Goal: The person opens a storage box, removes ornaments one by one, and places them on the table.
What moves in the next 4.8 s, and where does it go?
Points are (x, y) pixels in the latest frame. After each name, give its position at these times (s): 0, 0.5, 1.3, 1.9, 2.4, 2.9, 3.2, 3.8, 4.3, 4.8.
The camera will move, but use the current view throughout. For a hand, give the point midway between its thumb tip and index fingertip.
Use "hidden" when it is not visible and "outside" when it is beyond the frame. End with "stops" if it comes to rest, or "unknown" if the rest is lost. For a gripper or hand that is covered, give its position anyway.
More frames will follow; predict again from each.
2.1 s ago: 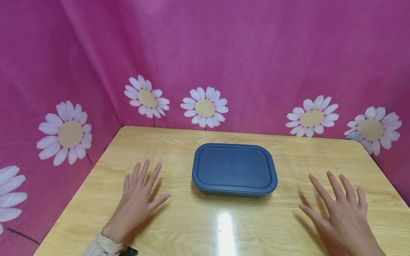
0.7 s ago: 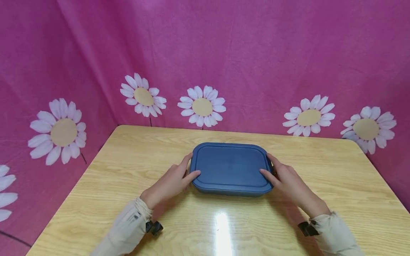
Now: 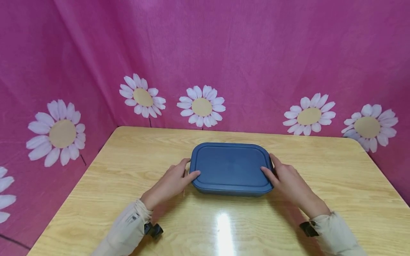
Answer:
blue box lid: (231, 167) (232, 166) (234, 164) (237, 170) (241, 202) (238, 226) (235, 232) (234, 228) (234, 210) (235, 212)
blue storage box: (231, 192) (231, 192) (231, 192) (231, 192) (231, 192) (231, 192) (231, 192) (233, 168) (232, 155) (232, 155)
left hand: (200, 163) (201, 164) (200, 162) (201, 165) (200, 196) (196, 222) (196, 234) (196, 217) (198, 199) (197, 152)
right hand: (265, 160) (265, 160) (269, 156) (275, 162) (277, 194) (276, 223) (272, 230) (268, 229) (266, 202) (257, 164)

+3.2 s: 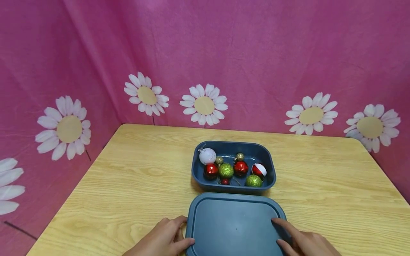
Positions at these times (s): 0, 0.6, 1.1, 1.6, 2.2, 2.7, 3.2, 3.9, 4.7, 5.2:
blue box lid: (236, 228) (235, 224) (235, 206) stops
blue storage box: (234, 167) (233, 166) (233, 153) stops
green glitter ornament: (254, 181) (254, 181) (254, 181) (254, 181) (246, 167) (243, 160) (247, 161) (249, 162) (262, 155) (274, 150)
left hand: (197, 229) (197, 213) (200, 196) (199, 150) (206, 150) stops
right hand: (273, 227) (268, 226) (267, 200) (258, 162) (242, 166) (244, 160) (246, 161) (246, 161) (260, 151) (274, 146)

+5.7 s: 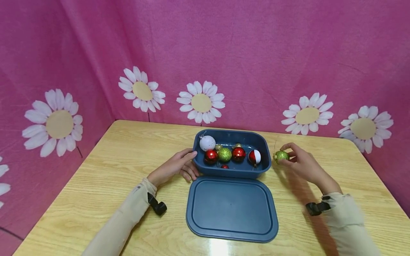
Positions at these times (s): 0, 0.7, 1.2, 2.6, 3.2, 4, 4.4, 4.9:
shiny red ornament: (238, 154) (238, 154) (238, 154) (240, 155) (236, 161) (235, 159) (246, 158) (251, 171)
right hand: (278, 154) (276, 156) (262, 137) (236, 150) (230, 158) (234, 154) (245, 156) (250, 168)

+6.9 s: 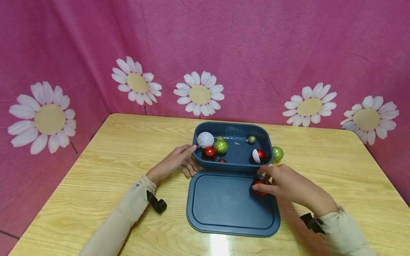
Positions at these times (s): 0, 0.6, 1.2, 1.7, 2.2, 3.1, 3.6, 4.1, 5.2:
red and white ornament: (258, 156) (258, 156) hidden hidden hidden (246, 157) stops
right hand: (255, 181) (247, 159) (241, 144) (240, 146) (240, 152) stops

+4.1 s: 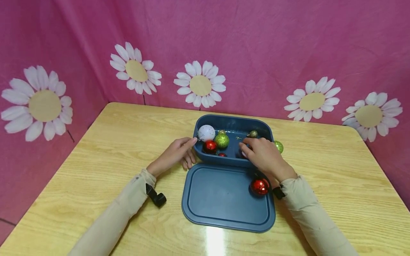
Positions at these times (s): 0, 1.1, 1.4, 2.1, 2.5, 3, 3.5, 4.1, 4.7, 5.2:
red and white ornament: (246, 151) (246, 151) (258, 144) (303, 146) (293, 150) stops
green glitter ornament: (222, 141) (222, 141) (222, 141) (222, 141) (222, 141) (222, 141) (222, 141) (222, 141) (222, 143) (232, 150)
right hand: (241, 145) (241, 147) (250, 137) (295, 140) (287, 146) (289, 139) (275, 139) (232, 138) (224, 142) (225, 147)

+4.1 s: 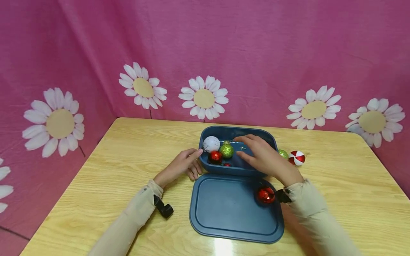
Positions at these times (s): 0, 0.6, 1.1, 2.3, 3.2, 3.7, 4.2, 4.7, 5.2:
green glitter ornament: (227, 151) (226, 152) (237, 159) (245, 154) (272, 156) (293, 152) (299, 156) (293, 159) (292, 162)
right hand: (236, 147) (228, 151) (230, 157) (237, 151) (263, 152) (283, 149) (291, 153) (287, 157) (288, 159)

